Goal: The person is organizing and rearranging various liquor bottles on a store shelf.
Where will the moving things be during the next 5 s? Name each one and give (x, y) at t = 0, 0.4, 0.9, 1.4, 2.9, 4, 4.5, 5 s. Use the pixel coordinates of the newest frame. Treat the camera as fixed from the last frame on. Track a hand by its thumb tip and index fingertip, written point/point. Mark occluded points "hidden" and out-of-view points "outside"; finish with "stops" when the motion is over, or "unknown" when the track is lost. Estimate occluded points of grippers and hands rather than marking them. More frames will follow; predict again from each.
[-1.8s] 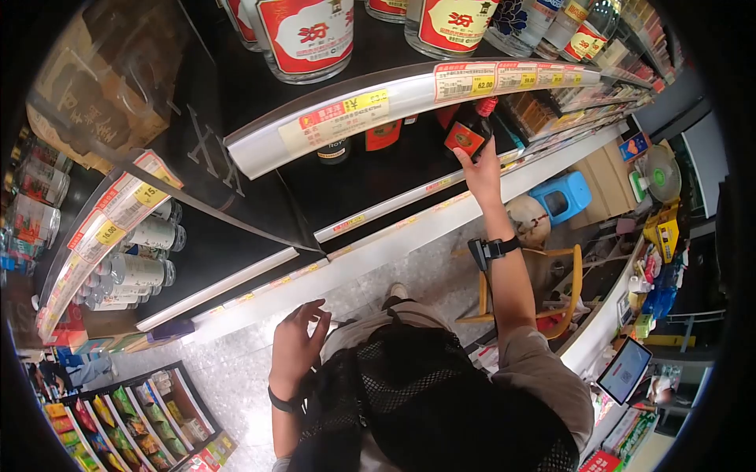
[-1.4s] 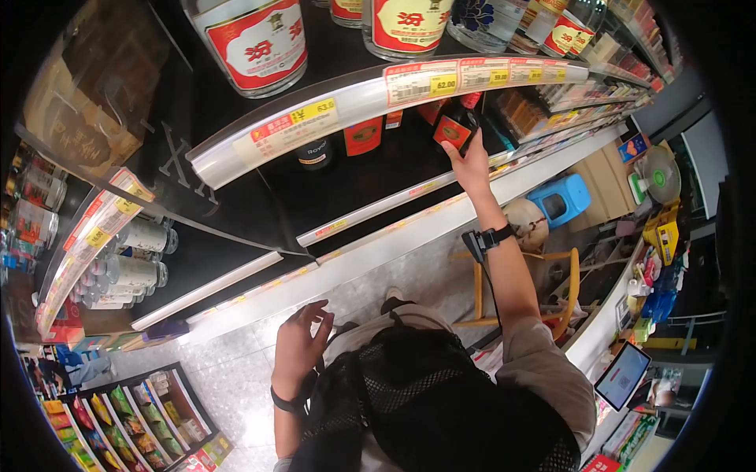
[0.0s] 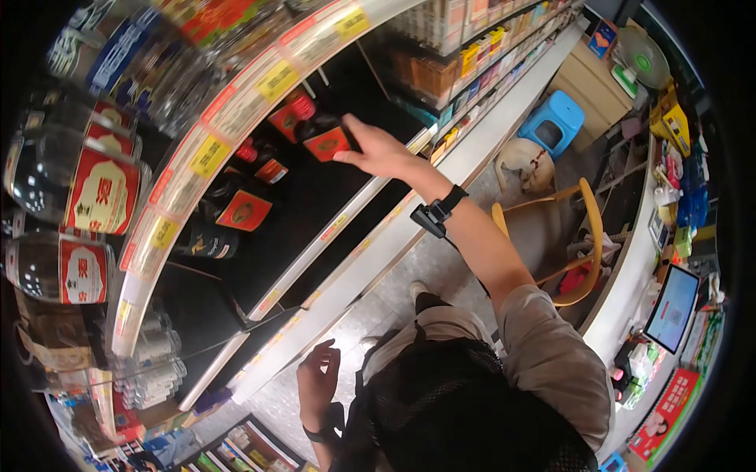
dark flat liquor bottle with red cap and orange-red label: (321, 136) (320, 141) (320, 141) (320, 141) (320, 141) (325, 137) (275, 216) (250, 254)
left hand: (336, 354)/(332, 344) (338, 346)/(336, 336) (339, 350)/(336, 340) (340, 356)/(336, 346) (344, 363)/(338, 351) (336, 365)/(329, 354) (300, 328)/(287, 313) (269, 260)/(239, 253)
right hand: (336, 156)/(344, 130) (351, 138)/(345, 111) (315, 106)/(318, 69) (333, 89)/(355, 67) (280, 109)/(285, 69) (328, 153)/(339, 121) (289, 227)/(285, 197) (247, 224)/(232, 195)

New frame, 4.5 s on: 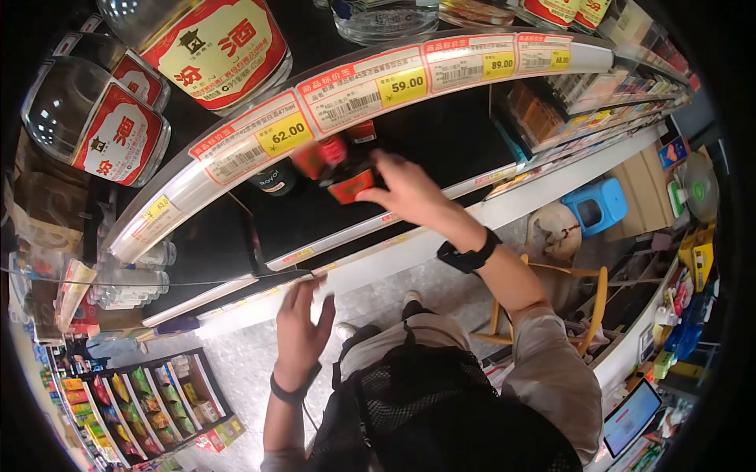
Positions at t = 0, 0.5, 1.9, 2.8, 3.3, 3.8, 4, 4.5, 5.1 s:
dark flat liquor bottle with red cap and orange-red label: (347, 176) (305, 202) (288, 205) (285, 205) (293, 203) (300, 202) stops
dark flat liquor bottle with red cap and orange-red label: (310, 157) (316, 152) (411, 90) (386, 67) (391, 66) (409, 78) (446, 87) (405, 86) hidden
left hand: (330, 298)/(324, 278) (329, 217)/(297, 196) (321, 219)/(306, 206) (321, 216)/(305, 205) (327, 213)/(307, 209) (328, 215)/(306, 207) stops
right hand: (361, 193)/(371, 162) (334, 171)/(333, 135) (424, 82)/(437, 51) (392, 82)/(418, 73) (387, 97)/(422, 67) (391, 92)/(435, 58) (422, 104)/(470, 67) (383, 87)/(411, 50) (372, 78)/(384, 51)

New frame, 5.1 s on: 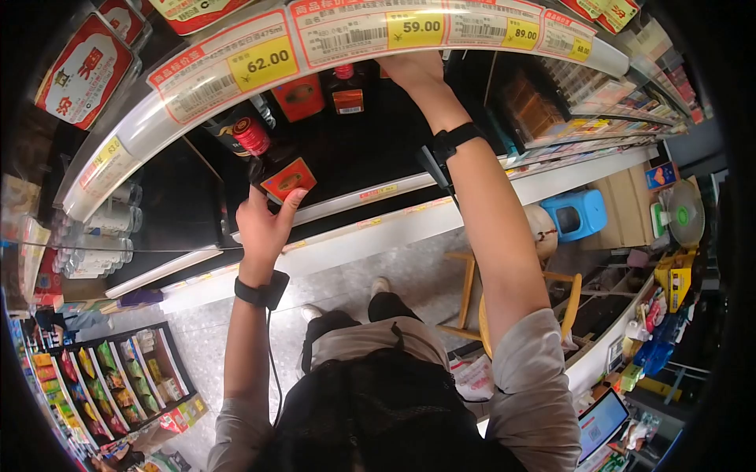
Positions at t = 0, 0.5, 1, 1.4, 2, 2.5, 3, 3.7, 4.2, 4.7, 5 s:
dark flat liquor bottle with red cap and orange-red label: (279, 171) (273, 176) (261, 183) (261, 180) (258, 183) (257, 183) (260, 180) (268, 177) (268, 180) (260, 182) (257, 182)
dark flat liquor bottle with red cap and orange-red label: (298, 93) (298, 93) (338, 91) (371, 92) (420, 96) (409, 80) (390, 76) (390, 76) (390, 76) (390, 76) hidden
dark flat liquor bottle with red cap and orange-red label: hidden hidden hidden hidden hidden hidden hidden (272, 104) (346, 133) (421, 97) (412, 96)
left hand: (304, 191)/(279, 177) (298, 192)/(270, 175) (283, 200)/(253, 183) (282, 197)/(256, 188) (281, 198)/(258, 190) (281, 200)/(255, 190) (283, 199)/(258, 191) (286, 198)/(253, 198) (284, 200)/(254, 193) (282, 198)/(255, 185) (279, 196)/(256, 191)
right hand: (369, 49)/(386, 24) (296, 92)/(302, 76) (259, 78)/(259, 63) (264, 93)/(266, 82) (413, 56)/(417, 33) (397, 39)/(400, 19) (268, 99)/(269, 76) (250, 68)/(258, 62) (336, 109)/(349, 80) (419, 42)/(431, 35) (408, 44)/(430, 31)

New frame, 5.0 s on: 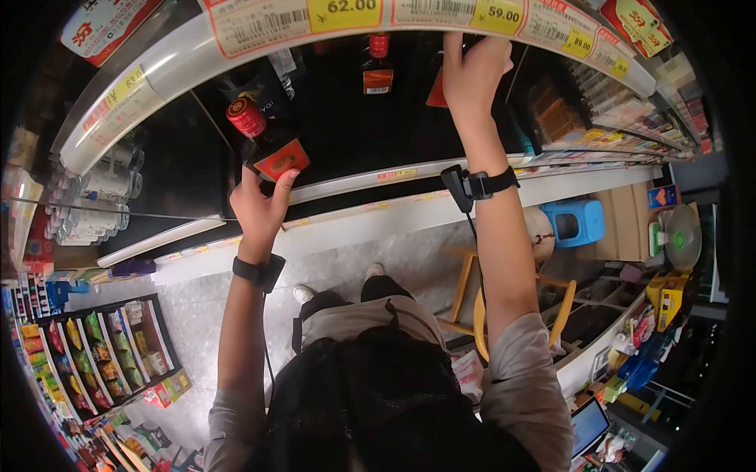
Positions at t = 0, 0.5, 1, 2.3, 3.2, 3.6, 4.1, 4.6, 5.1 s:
dark flat liquor bottle with red cap and orange-red label: (273, 151) (275, 152) (280, 150) (328, 79) hidden hidden hidden hidden hidden
dark flat liquor bottle with red cap and orange-red label: (443, 83) (463, 79) stops
dark flat liquor bottle with red cap and orange-red label: hidden hidden hidden (448, 126) (455, 123) (437, 115) (426, 114) (424, 113) (416, 114)
left hand: (295, 168)/(270, 161) (297, 169)/(269, 152) (299, 170)/(268, 165) (340, 99)/(302, 94) (337, 46)/(331, 33) (343, 48)/(336, 35) (335, 41)/(325, 32) (338, 44)/(330, 36) (340, 60)/(332, 52)
right hand: (447, 31)/(471, 22) (316, 57)/(316, 35) (321, 21)/(315, 10) (448, 108)/(455, 78) (458, 112)/(467, 85) (439, 114)/(446, 64) (431, 106)/(440, 56) (429, 101)/(438, 53) (417, 97)/(426, 49)

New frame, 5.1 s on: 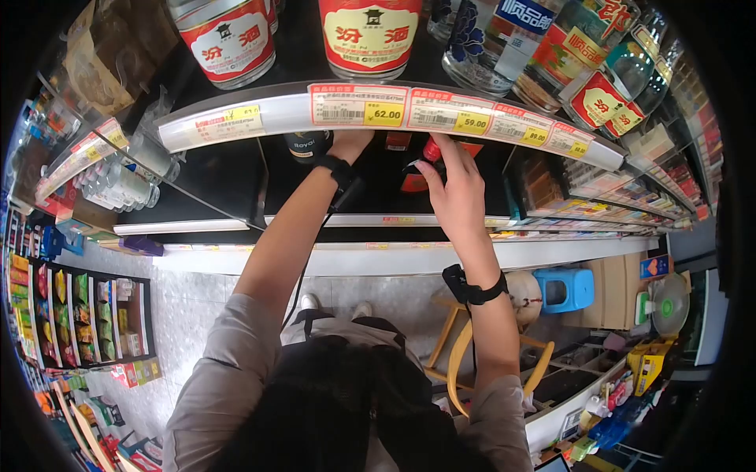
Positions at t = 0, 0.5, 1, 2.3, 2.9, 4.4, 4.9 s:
dark flat liquor bottle with red cap and orange-red label: (419, 175) (351, 149) hidden hidden hidden hidden hidden
round black Royal bottle: (305, 145) (305, 145) (305, 145) (305, 145) (305, 145) (498, 164) (521, 150)
left hand: (371, 116)/(367, 107) (307, 213)/(309, 209) (296, 224)/(300, 212) (296, 222)/(296, 211) (295, 226)/(295, 212) (296, 221)/(302, 213) (297, 221)/(304, 214)
right hand: (423, 162)/(435, 127) (349, 120)/(353, 111) unknown

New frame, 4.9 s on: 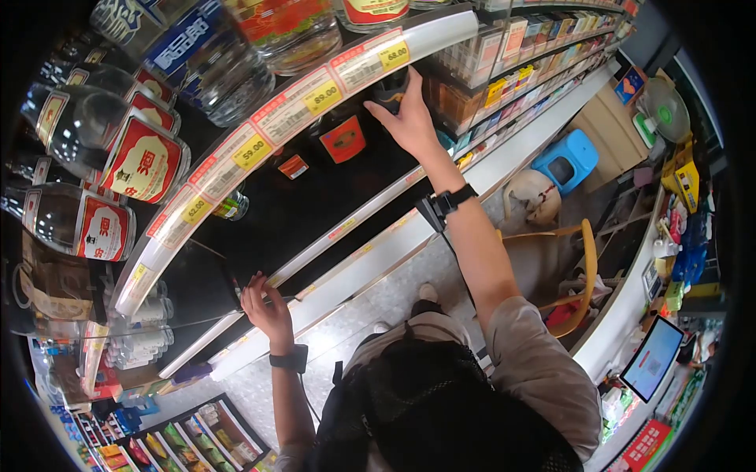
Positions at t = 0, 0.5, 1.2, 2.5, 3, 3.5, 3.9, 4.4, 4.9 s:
round black Royal bottle: (391, 90) (375, 83) (365, 82) (365, 95) stops
left hand: (265, 288)/(265, 279) (265, 286)/(267, 279) (265, 284)/(266, 279) (262, 287)/(262, 279) (264, 290)/(259, 281) (264, 292)/(258, 283) (265, 292)/(257, 283) (261, 266)/(249, 255) (281, 169)/(283, 158)
right hand: (370, 104)/(406, 64) (359, 89)/(387, 55) (346, 91)/(366, 62) (329, 163)/(361, 113) (321, 155)/(356, 109) (324, 156)/(356, 108) (304, 195)/(315, 154) (290, 213)/(301, 175) (295, 199)/(301, 164)

